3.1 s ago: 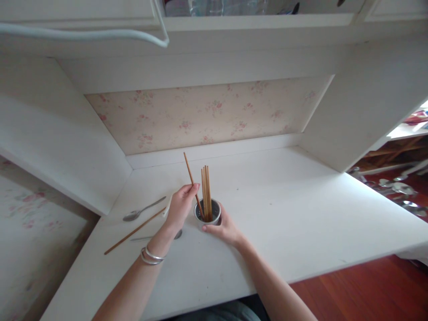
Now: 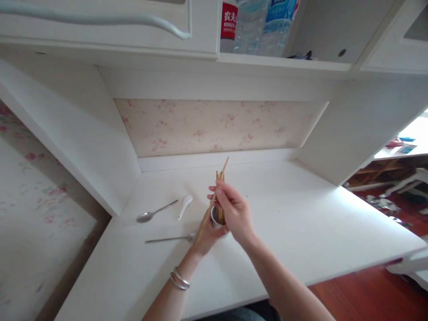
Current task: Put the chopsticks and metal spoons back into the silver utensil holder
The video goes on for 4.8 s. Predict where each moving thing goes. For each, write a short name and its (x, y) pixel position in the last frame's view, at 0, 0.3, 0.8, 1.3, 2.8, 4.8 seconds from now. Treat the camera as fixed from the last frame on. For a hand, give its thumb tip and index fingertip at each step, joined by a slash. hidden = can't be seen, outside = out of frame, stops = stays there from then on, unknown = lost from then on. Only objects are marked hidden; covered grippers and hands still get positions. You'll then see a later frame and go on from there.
wooden chopstick: (219, 182) (241, 181) (227, 194) hidden hidden hidden
long metal spoon with small round bowl: (171, 238) (171, 238) (171, 238) (171, 238) (208, 188) (212, 206)
right hand: (219, 191)/(215, 183) (242, 182)/(245, 170) (229, 197)/(223, 194) (230, 209)/(224, 199) (232, 215)/(226, 204) (157, 219)/(154, 217)

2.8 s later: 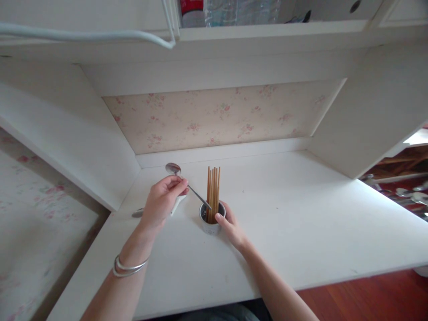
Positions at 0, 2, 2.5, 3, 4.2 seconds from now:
long metal spoon with small round bowl: (189, 186) (201, 203) stops
metal spoon with oval bowl: (139, 213) (148, 207) (127, 207) (214, 192) (216, 203)
left hand: (188, 182)/(186, 185) (213, 226)/(206, 203) (214, 225)/(209, 202) unknown
right hand: (217, 214)/(214, 202) (149, 215)/(147, 213) (129, 211)/(128, 211) (213, 192)/(214, 194) (212, 224)/(209, 204)

